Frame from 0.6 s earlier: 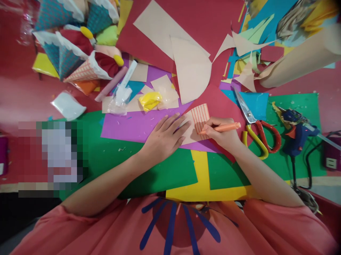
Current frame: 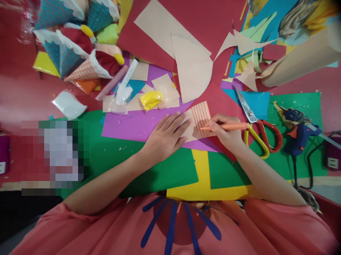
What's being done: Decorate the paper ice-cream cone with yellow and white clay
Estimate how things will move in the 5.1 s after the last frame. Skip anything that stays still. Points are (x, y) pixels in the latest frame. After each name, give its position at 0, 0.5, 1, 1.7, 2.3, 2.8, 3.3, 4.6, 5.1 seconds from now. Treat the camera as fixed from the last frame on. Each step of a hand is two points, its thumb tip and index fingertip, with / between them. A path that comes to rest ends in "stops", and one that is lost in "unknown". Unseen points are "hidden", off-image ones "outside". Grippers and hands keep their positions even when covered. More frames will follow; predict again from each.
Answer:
orange marker pen: (225, 127) (222, 128) (222, 128) (222, 129) (232, 124) (222, 124) (219, 123) (222, 125) (219, 125)
beige paper cutout with orange stripes: (196, 123) (196, 122) (196, 122) (195, 122) (196, 122) (200, 134) (199, 134) (198, 128) (198, 128)
left hand: (185, 138)/(191, 121) (186, 138)/(190, 121) (186, 138)/(190, 121) (186, 138)/(191, 121) (186, 138)/(191, 121) (191, 147)/(196, 131) (191, 147)/(195, 131) (188, 142)/(194, 125) (188, 141)/(194, 125)
right hand: (206, 123)/(207, 130) (204, 124)/(205, 131) (205, 126)/(207, 134) (205, 128)/(207, 137) (215, 119)/(215, 129) (207, 117)/(205, 121) (204, 117)/(203, 122) (207, 118)/(206, 124) (203, 120)/(202, 126)

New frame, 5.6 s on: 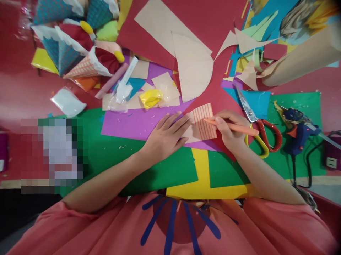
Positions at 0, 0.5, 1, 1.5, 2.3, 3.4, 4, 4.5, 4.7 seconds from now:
orange marker pen: (231, 126) (219, 125) (222, 125) (220, 126) (220, 127) (225, 126) (221, 123) (216, 121) (217, 123)
left hand: (187, 138)/(192, 122) (186, 136)/(191, 120) (186, 135)/(191, 120) (185, 134)/(190, 119) (185, 135)/(191, 119) (185, 135)/(189, 119) (189, 140)/(194, 131) stops
right hand: (212, 117)/(210, 124) (201, 120)/(201, 125) (205, 122)/(205, 128) (203, 122)/(201, 127) (203, 123)/(205, 131) (208, 125)/(211, 134) (204, 117)/(201, 120) (199, 118)/(197, 120) (200, 118)/(198, 123)

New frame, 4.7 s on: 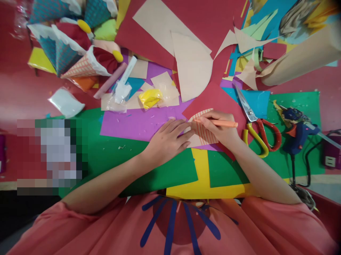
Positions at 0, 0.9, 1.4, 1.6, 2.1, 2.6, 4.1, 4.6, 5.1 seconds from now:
beige paper cutout with orange stripes: (199, 130) (200, 130) (199, 130) (200, 130) (199, 124) (199, 124) (198, 120) stops
left hand: (189, 140)/(193, 132) (189, 140)/(192, 132) (189, 140)/(192, 133) (189, 140)/(193, 133) (187, 138)/(193, 126) (187, 138)/(193, 126) stops
right hand: (200, 118)/(197, 122) (200, 118)/(199, 124) (199, 117)/(197, 119) (202, 117)/(199, 118) (203, 116)/(202, 122) (201, 119)/(200, 125) (203, 118)/(203, 127) (206, 123)/(209, 133) (205, 126)/(209, 135)

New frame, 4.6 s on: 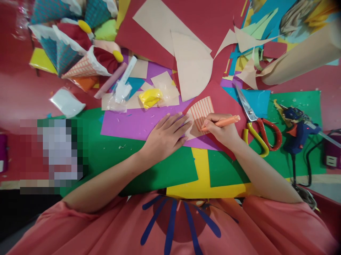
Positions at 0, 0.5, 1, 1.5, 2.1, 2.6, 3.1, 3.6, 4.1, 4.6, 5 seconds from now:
orange marker pen: (221, 124) (221, 124) (227, 122) (232, 120) (221, 121) (220, 122) (220, 122) (235, 122) (219, 123) (225, 123) (220, 123)
beige paper cutout with orange stripes: (198, 120) (198, 120) (198, 120) (198, 120) (203, 132) (203, 133) (203, 132) (203, 125) (202, 125) (202, 125) (201, 118)
left hand: (186, 136)/(192, 123) (186, 136)/(192, 123) (186, 136)/(192, 124) (186, 136)/(192, 123) (190, 144)/(195, 134) (190, 143)/(195, 134) (190, 143)/(195, 134) (188, 141)/(195, 129) (189, 140)/(192, 130) (188, 140)/(194, 131) (187, 138)/(193, 128)
right hand: (206, 123)/(209, 133) (205, 125)/(209, 135) (210, 121)/(211, 131) (214, 116)/(213, 127) (204, 116)/(201, 122) (203, 117)/(200, 124) (203, 118)/(200, 125) (214, 114)/(209, 119) (202, 118)/(199, 123) (207, 119)/(204, 126) (202, 119)/(200, 124)

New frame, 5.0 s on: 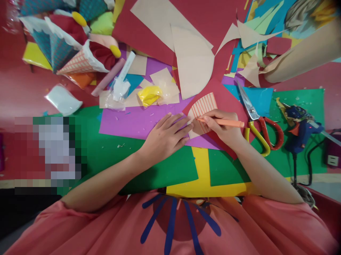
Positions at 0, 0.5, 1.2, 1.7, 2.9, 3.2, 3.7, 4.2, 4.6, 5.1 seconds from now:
left hand: (187, 137)/(193, 127) (187, 137)/(193, 126) (187, 137)/(194, 126) (187, 137)/(193, 126) (190, 144)/(196, 132) (190, 143)/(196, 133) (191, 143)/(195, 132) (190, 142)/(195, 132) (188, 138)/(193, 128) (188, 139)/(194, 126)
right hand: (203, 117)/(201, 123) (203, 120)/(203, 127) (204, 120)/(206, 129) (205, 124)/(211, 134) (203, 117)/(199, 117) (202, 117)/(198, 118) (202, 117)/(198, 119) (204, 119)/(203, 126) (206, 116)/(204, 123) (205, 120)/(205, 127)

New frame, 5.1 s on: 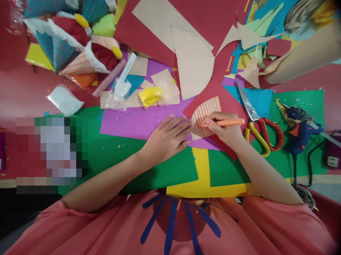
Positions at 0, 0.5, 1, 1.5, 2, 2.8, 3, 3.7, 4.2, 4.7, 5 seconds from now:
orange marker pen: (223, 123) (233, 126) (222, 125) (224, 126) (229, 124) (222, 122) (221, 122) (220, 122) (232, 121) (220, 122) (221, 124)
left hand: (188, 139)/(195, 127) (188, 139)/(193, 126) (189, 139)/(193, 126) (188, 139)/(194, 125) (188, 139)/(193, 125) (191, 146)/(197, 134) (191, 145)/(197, 134) (191, 146)/(196, 134) (191, 144)/(195, 133) (189, 140)/(194, 129) (189, 140)/(194, 129)
right hand: (205, 120)/(205, 128) (212, 119)/(208, 126) (204, 121)/(203, 128) (204, 124)/(205, 133) (209, 121)/(209, 131) (205, 118)/(202, 121) (204, 118)/(201, 121) (204, 119)/(202, 123) (212, 116)/(210, 122) (203, 118)/(201, 123) (203, 120)/(202, 126)

